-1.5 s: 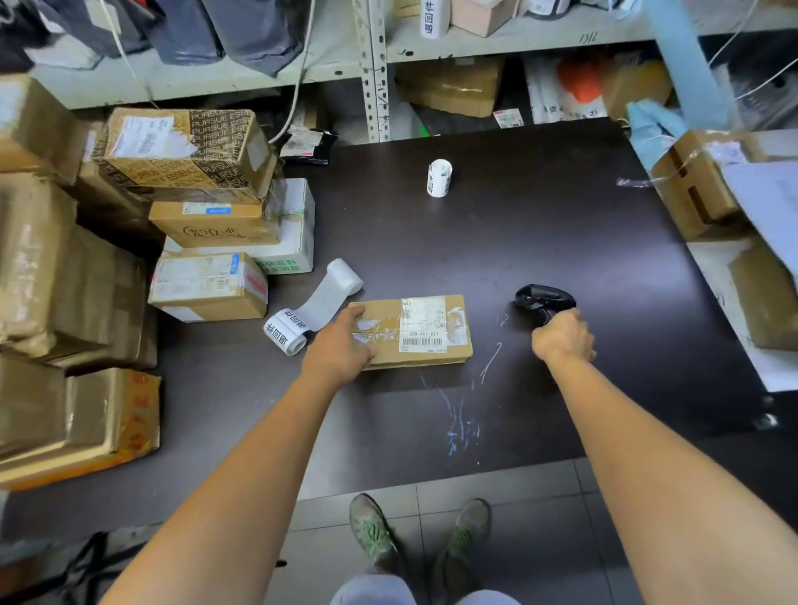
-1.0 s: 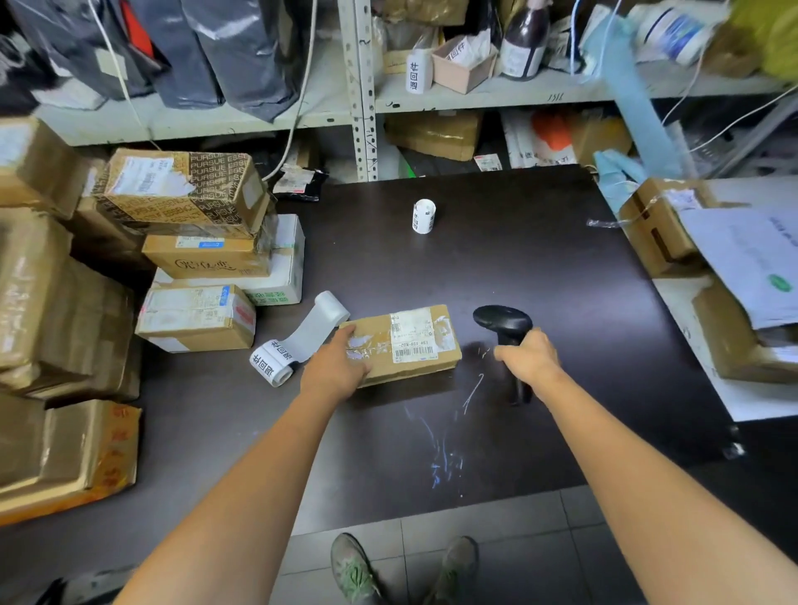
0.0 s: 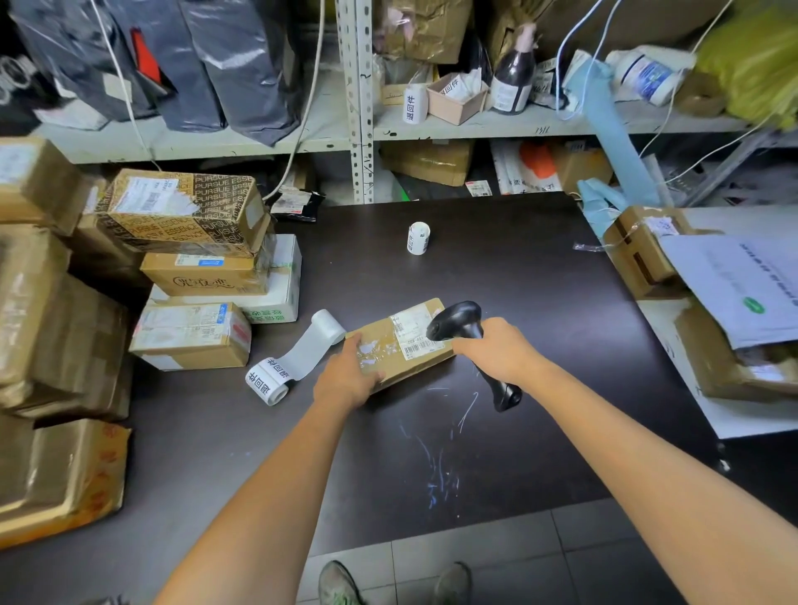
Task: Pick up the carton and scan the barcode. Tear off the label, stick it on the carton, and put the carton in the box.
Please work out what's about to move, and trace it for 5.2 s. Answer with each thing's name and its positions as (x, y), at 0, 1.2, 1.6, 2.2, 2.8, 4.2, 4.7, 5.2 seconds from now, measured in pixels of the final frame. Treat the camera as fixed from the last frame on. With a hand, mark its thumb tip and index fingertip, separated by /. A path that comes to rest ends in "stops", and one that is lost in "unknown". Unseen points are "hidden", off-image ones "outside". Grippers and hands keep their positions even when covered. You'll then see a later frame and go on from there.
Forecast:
black handheld barcode scanner: (475, 346) (508, 358) (504, 352) (510, 349) stops
label roll with trailing backing strip: (291, 362) (291, 362) (291, 362) (302, 354) (295, 364) (293, 349) (273, 375) (273, 375)
white return sticker with black characters: hidden hidden hidden hidden (268, 371) (364, 309) (424, 312) (421, 317)
left hand: (380, 372)/(357, 332) (378, 375)/(358, 333) (376, 375)/(357, 332) (287, 357)/(278, 343) (253, 378)/(256, 369) (276, 349)/(282, 337) (370, 356)/(353, 333) (369, 358)/(353, 333)
right hand: (457, 346)/(472, 355) (493, 360)/(510, 355) (488, 355)/(505, 351) (450, 307)/(449, 310) (282, 364)/(294, 357) (380, 301)/(394, 316) (432, 316)/(432, 310) (430, 314)/(431, 312)

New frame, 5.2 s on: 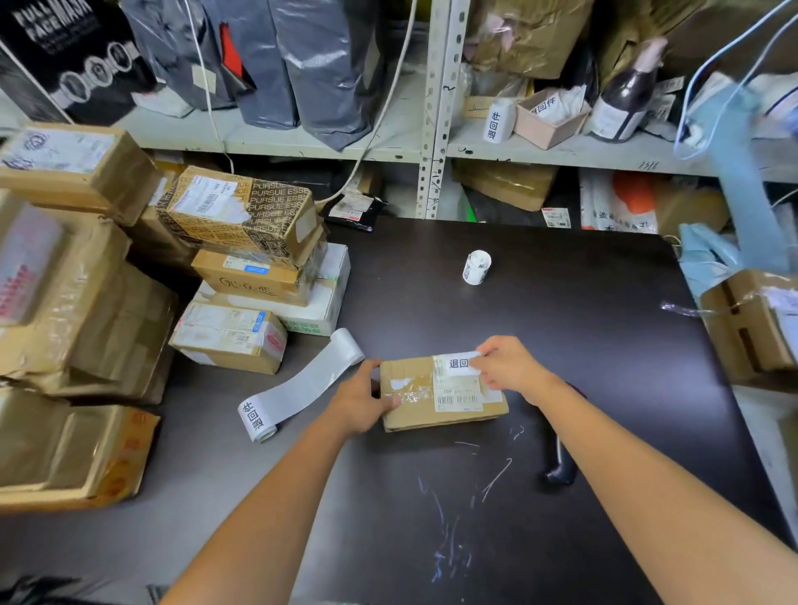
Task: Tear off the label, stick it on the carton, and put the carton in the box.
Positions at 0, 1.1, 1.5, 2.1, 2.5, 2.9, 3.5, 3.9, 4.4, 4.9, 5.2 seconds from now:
flat brown carton with torn white label: (443, 389) (434, 387) (357, 408) outside hidden outside outside outside outside outside outside
white return sticker with black characters: (463, 363) (458, 363) (379, 362) outside hidden outside outside outside outside outside outside
left hand: (398, 399)/(386, 366) (387, 401)/(380, 367) (305, 435)/(276, 404) outside unknown
right hand: (474, 362)/(475, 360) (453, 369)/(477, 357) (392, 376)/(402, 353) outside unknown

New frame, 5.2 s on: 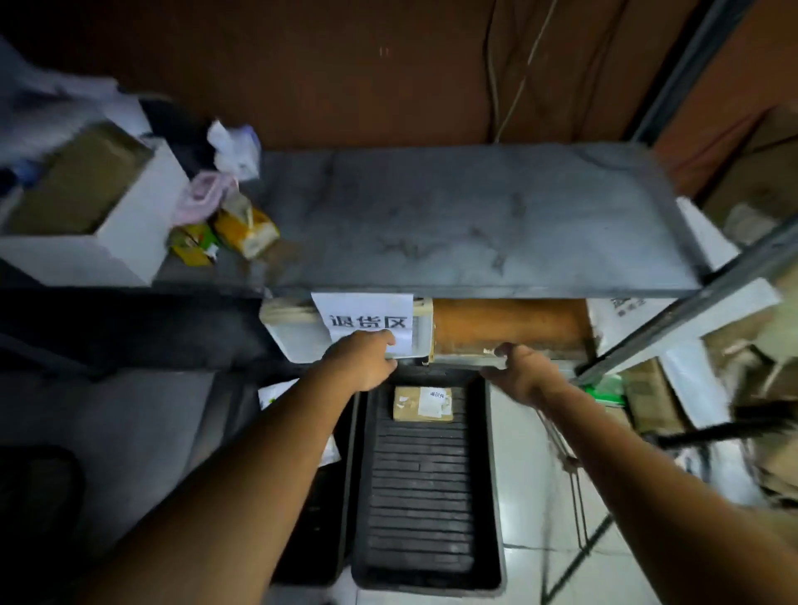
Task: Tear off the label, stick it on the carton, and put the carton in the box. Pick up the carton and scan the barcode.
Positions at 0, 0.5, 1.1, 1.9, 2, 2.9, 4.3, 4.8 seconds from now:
left hand: (395, 358)/(393, 336) (584, 262)/(575, 213) unknown
right hand: (482, 367)/(495, 357) outside unknown

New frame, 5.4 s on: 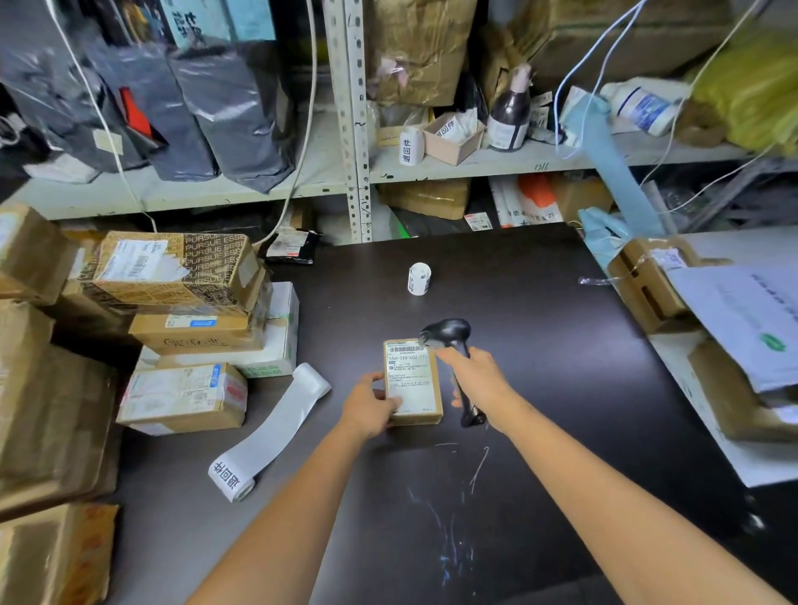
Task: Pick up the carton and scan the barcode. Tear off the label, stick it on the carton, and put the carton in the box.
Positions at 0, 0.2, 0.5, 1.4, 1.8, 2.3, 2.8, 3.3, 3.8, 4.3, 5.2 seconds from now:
black handheld barcode scanner: (459, 362) (443, 361) (442, 352) (505, 388) stops
label roll with trailing backing strip: (269, 437) (269, 437) (269, 437) (269, 437) (269, 437) (269, 437) (270, 433) (289, 431) (296, 396) (299, 399) (300, 393)
white return sticker with black characters: hidden hidden hidden hidden hidden hidden (233, 475) (258, 471) (277, 402) (276, 417) (391, 346)
left hand: (399, 401)/(385, 377) (398, 401)/(385, 377) (398, 401)/(385, 376) (395, 405)/(388, 361) (389, 394)/(383, 365) (233, 440)/(234, 422) (221, 471)/(227, 458) (255, 453)/(257, 439) (270, 428)/(261, 405) (268, 423)/(273, 414) (336, 389)/(337, 369)
right hand: (439, 350)/(444, 365) (426, 342)/(425, 360) (425, 335)/(427, 355) (493, 386)/(502, 390) (511, 351)/(526, 337) (337, 371)/(344, 370) (262, 448)/(277, 455) (275, 443)/(289, 453) (288, 395)/(296, 386) (272, 404)/(270, 408) (416, 349)/(417, 357)

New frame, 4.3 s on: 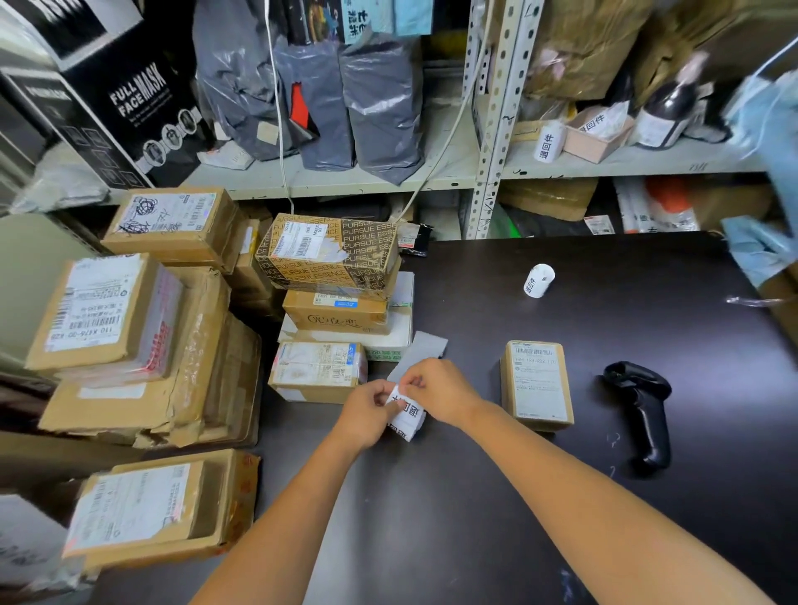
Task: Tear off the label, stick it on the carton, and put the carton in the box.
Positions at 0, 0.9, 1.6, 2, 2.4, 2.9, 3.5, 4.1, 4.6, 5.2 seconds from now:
label roll with trailing backing strip: (413, 387) (414, 380) (389, 415) stops
small brown carton with large white label: (537, 384) (537, 384) (539, 384) (538, 383) (536, 384) (430, 459) outside hidden outside outside
white return sticker with black characters: (407, 400) (529, 347) (540, 401) (543, 404) (544, 407) (471, 506) hidden hidden outside outside
left hand: (399, 405)/(403, 397) (466, 382)/(466, 362) (514, 381)/(513, 356) (515, 383)/(514, 357) (519, 387)/(512, 360) (418, 503)/(389, 462) unknown
right hand: (404, 388)/(401, 392) (555, 353)/(560, 361) (551, 398)/(550, 394) (549, 402)/(561, 379) (558, 396)/(553, 372) (454, 450)/(432, 411) outside outside outside outside

